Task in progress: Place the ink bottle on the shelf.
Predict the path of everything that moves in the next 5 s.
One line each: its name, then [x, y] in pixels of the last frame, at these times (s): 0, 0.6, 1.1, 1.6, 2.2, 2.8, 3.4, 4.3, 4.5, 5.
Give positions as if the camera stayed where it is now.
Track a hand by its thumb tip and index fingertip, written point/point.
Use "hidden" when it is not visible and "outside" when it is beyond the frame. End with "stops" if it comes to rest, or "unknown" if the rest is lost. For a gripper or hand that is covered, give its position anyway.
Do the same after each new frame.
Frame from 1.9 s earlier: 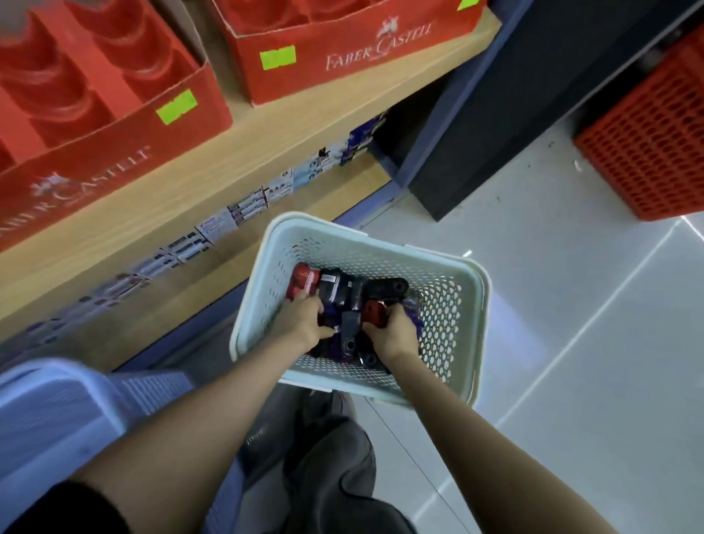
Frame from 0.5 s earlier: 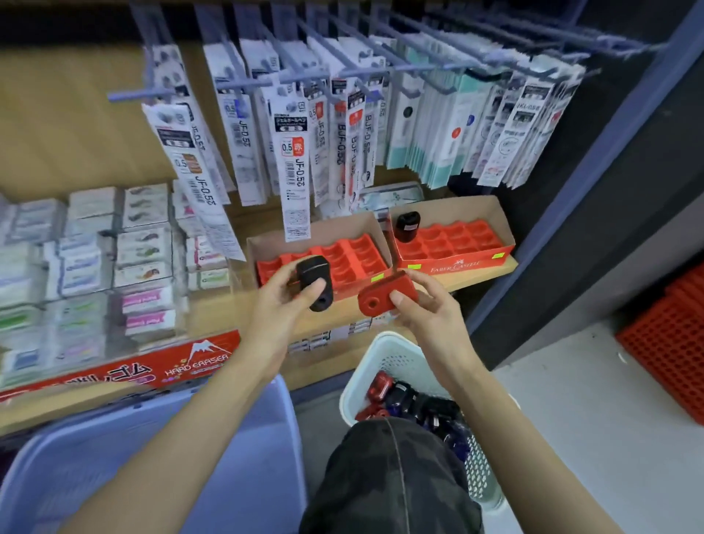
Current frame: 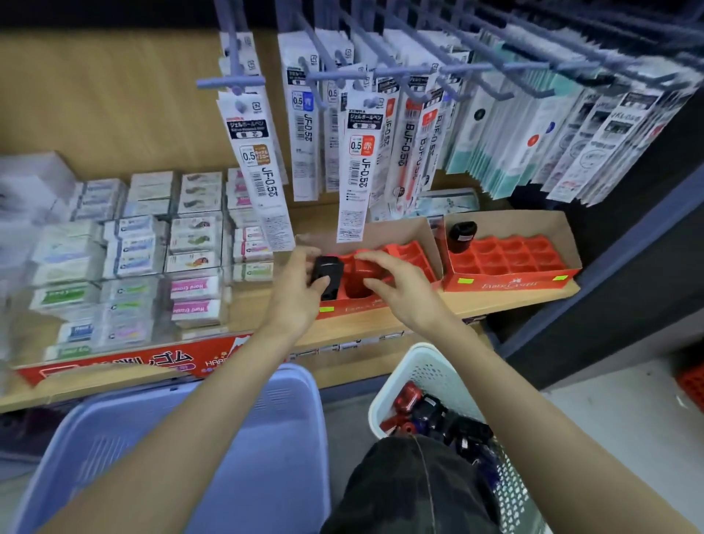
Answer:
black oblong sharpener: [328, 276] [332, 284] [322, 249] [327, 263] [323, 264] stops
red oblong sharpener: [361, 274] [366, 283] [357, 250] [356, 265] stops
red oblong sharpener: hidden hidden hidden hidden hidden [409, 432] [405, 440] [425, 381] [422, 371] [309, 291]
black oblong sharpener: hidden hidden hidden hidden hidden hidden [442, 441] [482, 375] [475, 343] [380, 274]
left hand: [324, 275]/[322, 252] [327, 286]/[333, 269] [319, 251]/[323, 229] [315, 263]/[321, 243] [338, 289]/[342, 265] [416, 430]/[412, 409] [410, 426]/[409, 416] [430, 381]/[438, 367] [422, 375]/[416, 348] [323, 290]/[310, 274]
right hand: [365, 279]/[353, 253] [372, 282]/[357, 261] [362, 248]/[354, 226] [359, 264]/[356, 242] [402, 276]/[396, 245] [463, 456]/[464, 454] [431, 438]/[444, 442] [485, 370]/[484, 367] [478, 337]/[476, 334] [380, 277]/[391, 264]

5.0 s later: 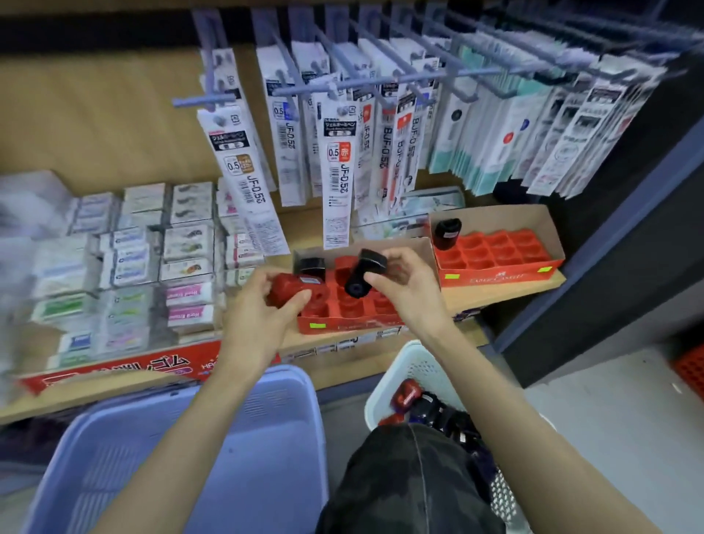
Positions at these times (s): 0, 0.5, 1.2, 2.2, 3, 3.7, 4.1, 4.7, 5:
red oblong sharpener: [297, 292] [262, 298] [344, 276] stops
black oblong sharpener: [365, 273] [315, 283] hidden [311, 275] stops
black oblong sharpener: hidden hidden hidden hidden [472, 427] [472, 407] [466, 343] [323, 285] [313, 293]
black translucent sharpener: hidden hidden hidden hidden [422, 407] [429, 393] [404, 351] [299, 316] [288, 323]
left hand: [311, 290]/[297, 276] [271, 294]/[254, 282] [346, 278]/[338, 253] [368, 331]/[361, 302] [428, 411]/[410, 404] [431, 388]/[428, 382] [403, 351]/[411, 349] [302, 322]/[299, 307] [285, 332]/[285, 314]
right hand: [367, 276]/[376, 263] [321, 287]/[323, 269] [400, 290]/[393, 279] [404, 315]/[407, 298] [468, 418]/[483, 430] [468, 402]/[474, 395] [454, 343]/[455, 326] [329, 286]/[327, 263] [323, 292]/[309, 274]

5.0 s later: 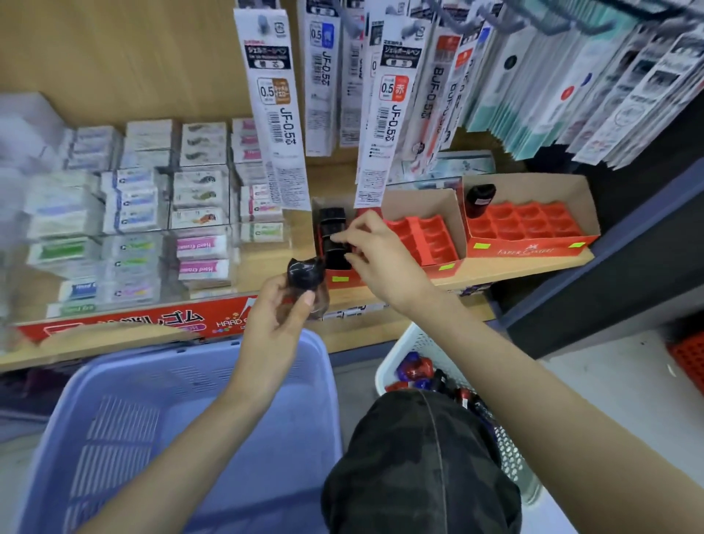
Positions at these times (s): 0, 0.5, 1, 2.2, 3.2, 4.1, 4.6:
black translucent sharpener: [307, 285] [401, 262] [501, 197] [473, 210] stops
black translucent sharpener: hidden hidden hidden [482, 413] [426, 362] [469, 304] [448, 223]
black translucent sharpener: hidden hidden hidden hidden [460, 419] [516, 307] [500, 214]
left hand: [310, 292]/[311, 273] [405, 276]/[404, 248] [474, 260]/[482, 215] [406, 388]/[402, 388] [431, 373]/[434, 361] [478, 321]/[479, 290] [459, 240]/[454, 199]
right hand: [349, 254]/[333, 234] [411, 255]/[406, 235] [506, 191]/[503, 179] [480, 424]/[493, 412] [455, 420]/[463, 419] [528, 298]/[522, 294] [495, 209]/[506, 198]

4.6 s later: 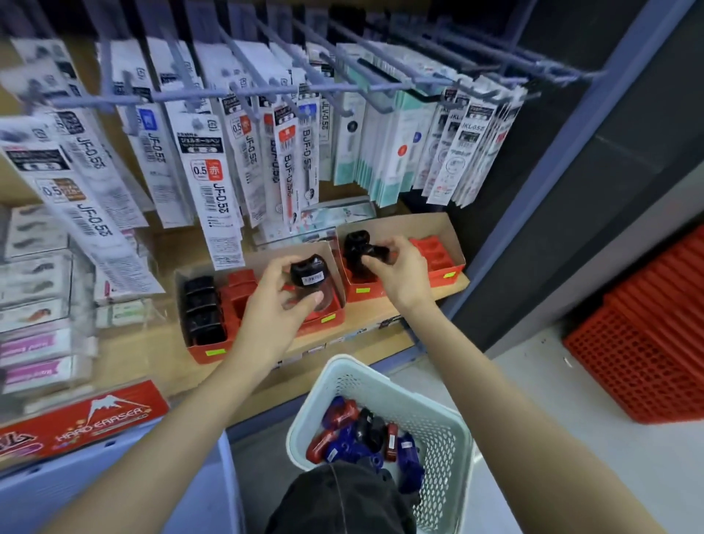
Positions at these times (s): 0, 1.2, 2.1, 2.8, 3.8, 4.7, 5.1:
black translucent sharpener: [311, 281] [398, 229] [383, 242] stops
red oblong sharpener: [392, 442] [392, 442] [392, 442] [391, 435] [373, 349] [251, 315] [251, 316]
red translucent sharpener: [343, 414] [343, 414] [343, 414] [348, 412] [319, 376] [173, 353] [237, 332]
left hand: [324, 296]/[311, 258] [356, 293]/[351, 259] [353, 428]/[362, 411] [344, 425]/[336, 408] [323, 389]/[326, 366] [176, 368]/[143, 351] [243, 352]/[213, 330]
right hand: [365, 256]/[375, 243] [397, 226]/[396, 212] [414, 422]/[410, 409] [388, 440]/[401, 441] [375, 353]/[377, 326] [259, 321]/[245, 304] [247, 321]/[252, 294]

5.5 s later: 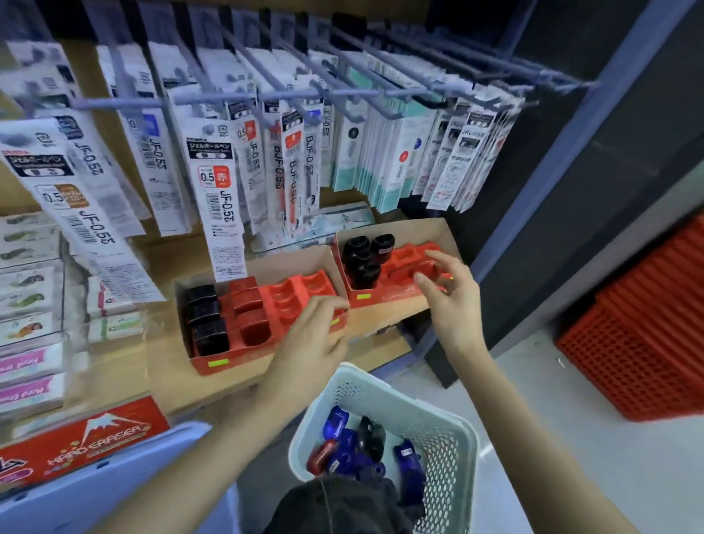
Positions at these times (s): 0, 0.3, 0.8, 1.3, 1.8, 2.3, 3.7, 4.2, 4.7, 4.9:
red translucent sharpener: [427, 272] [418, 247] [404, 244] stops
black translucent sharpener: [376, 442] [376, 442] [376, 442] [376, 442] [378, 438] [382, 424] [388, 255] stops
black translucent sharpener: [365, 434] [365, 434] [365, 434] [365, 434] [362, 431] [365, 429] [355, 294] [406, 255] [393, 271] [394, 271]
left hand: [350, 333]/[352, 300] [351, 317]/[364, 280] [343, 327]/[359, 289] [357, 428]/[362, 415] [363, 435]/[354, 427] [365, 437]/[371, 427] [359, 301]/[353, 285] [367, 299]/[353, 257] [361, 309]/[350, 270] [372, 330]/[371, 306]
right hand: [417, 274]/[421, 251] [418, 246]/[416, 231] [414, 250]/[401, 222] [401, 420]/[393, 418] [377, 441]/[384, 444] [378, 427]/[387, 419] [402, 256]/[385, 242] [404, 248]/[415, 236] [398, 273]/[394, 261] [436, 312]/[436, 284]

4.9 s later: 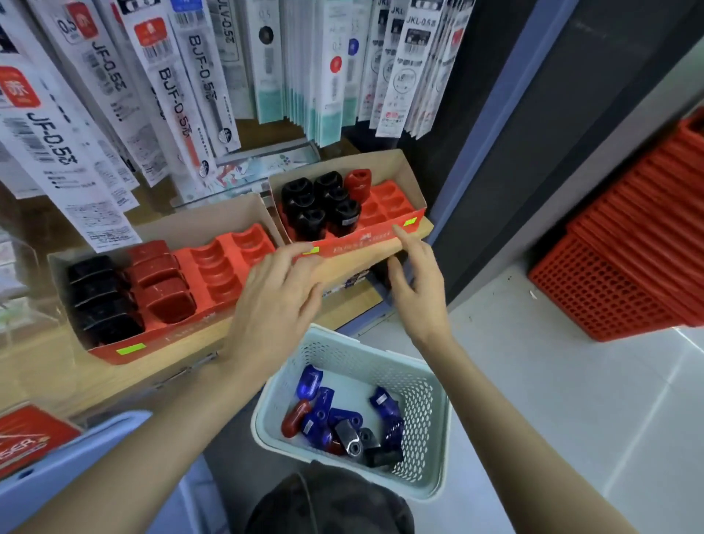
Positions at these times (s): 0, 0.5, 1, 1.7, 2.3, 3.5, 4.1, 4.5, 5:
blue oblong sharpener: [345, 418] [345, 418] [341, 415] [343, 416] [350, 370] [201, 233] stops
blue oblong sharpener: [321, 404] [321, 404] [321, 404] [313, 415] [314, 364] [195, 263] [220, 255] [212, 259] [212, 259]
left hand: [319, 285]/[317, 258] [328, 403]/[324, 381] [327, 405]/[322, 383] [316, 410]/[313, 393] [320, 357]/[316, 333] [190, 263]/[174, 238] [214, 276]/[194, 237] [301, 399]/[308, 387] [315, 401]/[305, 377]
right hand: [395, 257]/[393, 224] [367, 419]/[368, 412] [341, 426]/[353, 417] [342, 423]/[353, 419] [345, 369]/[355, 345] [252, 232]/[217, 204] [336, 313]/[316, 298] [365, 408]/[360, 397] [383, 424]/[384, 406]

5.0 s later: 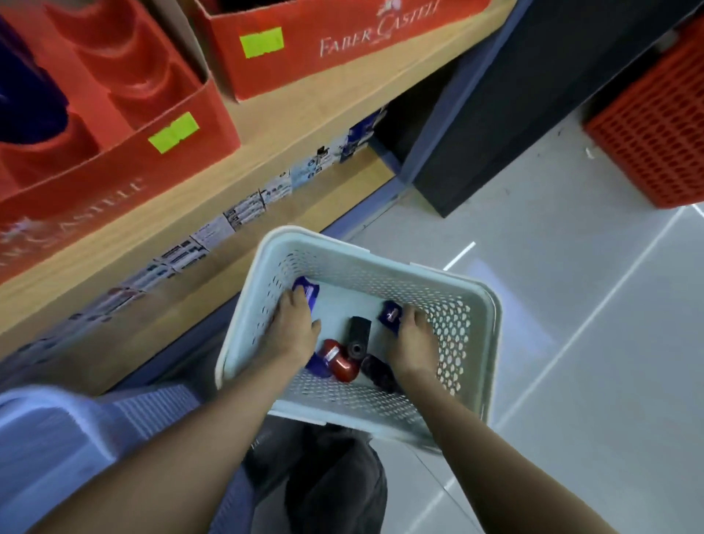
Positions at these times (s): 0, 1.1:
blue translucent sharpener: [305, 293] [346, 270]
blue translucent sharpener: [392, 316] [401, 288]
left hand: [318, 318]/[301, 289] [368, 293]/[348, 244]
right hand: [405, 334]/[404, 313] [393, 285]/[393, 278]

